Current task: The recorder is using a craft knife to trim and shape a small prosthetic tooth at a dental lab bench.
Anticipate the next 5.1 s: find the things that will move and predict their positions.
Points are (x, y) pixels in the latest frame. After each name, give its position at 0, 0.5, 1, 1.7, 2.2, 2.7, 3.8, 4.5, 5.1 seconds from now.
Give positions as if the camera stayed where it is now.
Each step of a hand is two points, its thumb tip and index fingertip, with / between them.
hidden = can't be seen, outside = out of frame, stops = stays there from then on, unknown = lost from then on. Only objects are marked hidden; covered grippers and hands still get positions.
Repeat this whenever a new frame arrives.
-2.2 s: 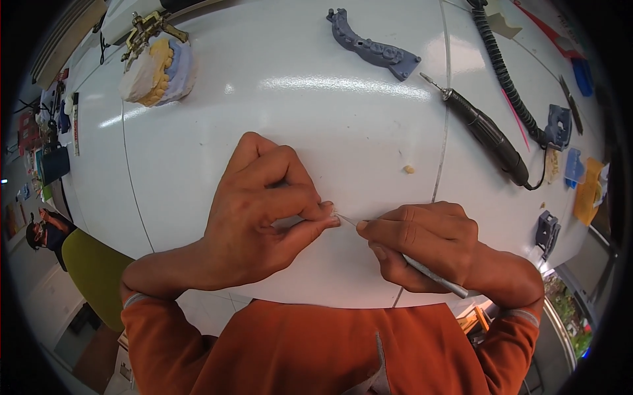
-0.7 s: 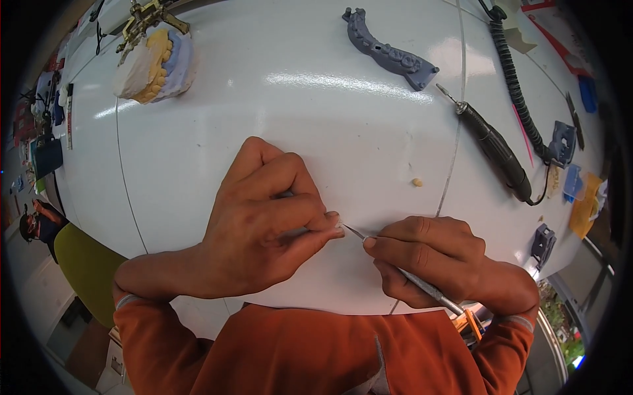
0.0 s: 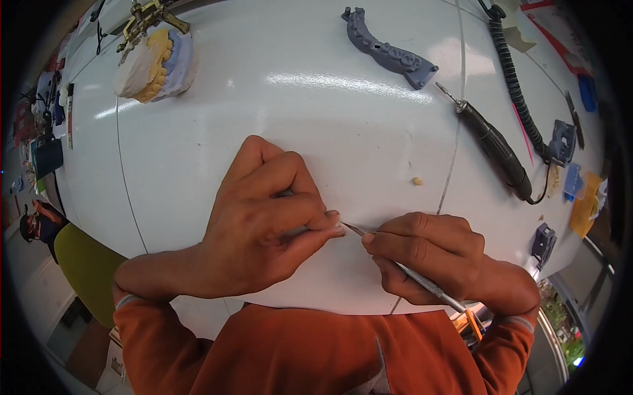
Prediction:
silver craft knife: (408, 271) (409, 269) (407, 269) (407, 271) (405, 273) (406, 274) (438, 184) (452, 164) (462, 202)
small ivory prosthetic tooth: (338, 223) (338, 222) (338, 223) (337, 223) (338, 225) (335, 222) (295, 109) (335, 137) (337, 182)
left hand: (328, 231)/(316, 231) (328, 231)/(317, 230) (327, 229)/(314, 230) (325, 228)/(312, 230) (327, 229)/(314, 230) (322, 227)/(311, 227) (289, 121)/(288, 104) (329, 147)/(325, 133) (316, 186)/(324, 176)
right hand: (383, 247)/(373, 239) (383, 248)/(372, 238) (382, 248)/(371, 240) (384, 249)/(372, 241) (383, 248)/(371, 241) (385, 254)/(374, 246) (402, 198)/(381, 186) (420, 152)/(400, 142) (448, 189)/(417, 157)

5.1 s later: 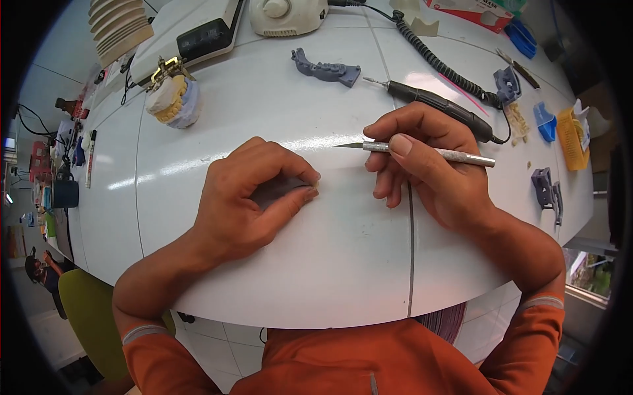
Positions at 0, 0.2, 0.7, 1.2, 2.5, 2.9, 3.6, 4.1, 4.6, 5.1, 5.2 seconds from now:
silver craft knife: (417, 152) (417, 161) (414, 204) (402, 230) stops
small ivory prosthetic tooth: (316, 186) (323, 194) (321, 201) (325, 205) stops
left hand: (301, 196)/(303, 181) (305, 201)/(309, 186) (310, 216)/(311, 191) (308, 216)/(308, 201) (311, 218)/(311, 208) stops
right hand: (394, 139)/(367, 135) (391, 153)/(368, 147) (381, 204)/(367, 193) (365, 225)/(355, 208) (364, 226)/(356, 212) (366, 226)/(355, 214) stops

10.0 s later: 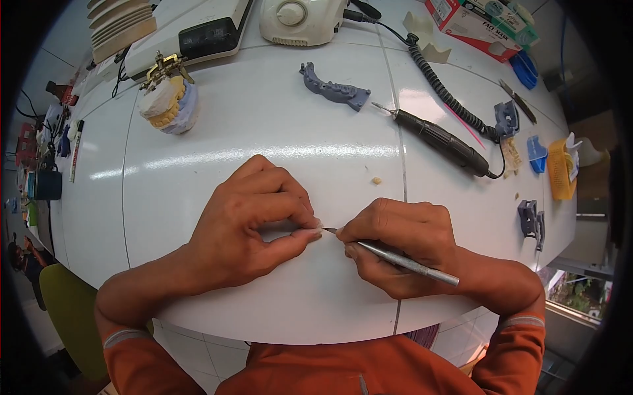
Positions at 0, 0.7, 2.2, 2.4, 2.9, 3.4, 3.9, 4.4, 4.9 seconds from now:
silver craft knife: (392, 257) (394, 257) (396, 256) (398, 254) (413, 220) (407, 196) (409, 182) (412, 181) (435, 207)
small ivory prosthetic tooth: (320, 228) (320, 228) (320, 229) (319, 229) (305, 207) (304, 183) (297, 158) (298, 160) (320, 211)
left hand: (303, 237)/(306, 228) (300, 235)/(304, 228) (299, 236)/(308, 228) (297, 236)/(308, 227) (295, 219)/(291, 208) (296, 196)/(302, 185) (297, 174)/(289, 158) (297, 176)/(294, 159) (311, 220)/(314, 207)
right hand: (356, 247)/(347, 238) (358, 248)/(350, 239) (362, 247)/(353, 237) (361, 246)/(356, 238) (376, 224)/(364, 215) (369, 199)/(358, 191) (370, 180)/(361, 171) (374, 177)/(362, 170) (409, 186)/(388, 191)

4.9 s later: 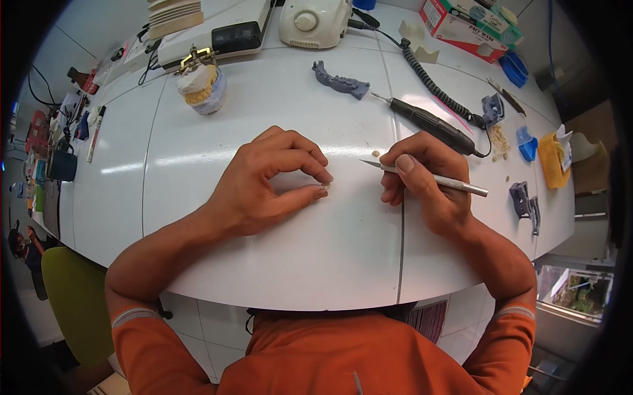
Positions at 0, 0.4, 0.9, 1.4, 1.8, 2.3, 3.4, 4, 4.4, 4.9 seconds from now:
silver craft knife: (425, 176) (410, 193) (418, 168) (382, 227) (368, 228) (371, 232) (376, 233) (372, 230) (372, 230) (366, 228)
small ivory prosthetic tooth: (326, 186) (325, 205) (327, 206) (327, 206) (326, 208) (325, 208) (325, 213) stops
left hand: (318, 194)/(321, 181) (312, 218)/(322, 195) (310, 216)/(308, 196) (309, 217)/(313, 199) (304, 217)/(308, 206) (307, 219)/(308, 208) (304, 222)/(303, 219) (305, 223)/(306, 217) stops
right hand: (401, 156)/(385, 164) (384, 203)/(371, 187) (420, 169)/(396, 153) (385, 241)/(376, 219) (377, 238)/(358, 214) (375, 242)/(353, 214) (375, 237)/(352, 217) (378, 237)/(359, 216) stops

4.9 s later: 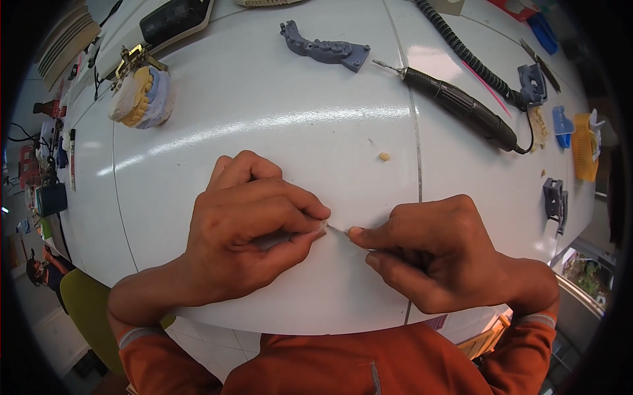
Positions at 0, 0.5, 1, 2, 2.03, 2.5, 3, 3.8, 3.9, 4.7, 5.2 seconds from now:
silver craft knife: (372, 250) (373, 250) (372, 250) (403, 225) (408, 216) (445, 201) (431, 220) (418, 234) (417, 232) (426, 221) (423, 229)
left hand: (297, 236)/(300, 234) (296, 236)/(301, 231) (298, 236)/(306, 229) (294, 235)/(303, 225) (293, 233)/(303, 222) (296, 223)/(306, 211) (300, 222)/(308, 209) (303, 225)/(312, 218) stops
right hand: (390, 259)/(365, 241) (390, 260)/(367, 241) (385, 259)/(360, 237) (410, 227)/(381, 203) (415, 217)/(384, 192) (405, 225)/(384, 211) (366, 225)/(360, 211) (361, 233)/(353, 220) (361, 231)/(352, 220) (378, 231)/(375, 221) (374, 234)/(363, 223)

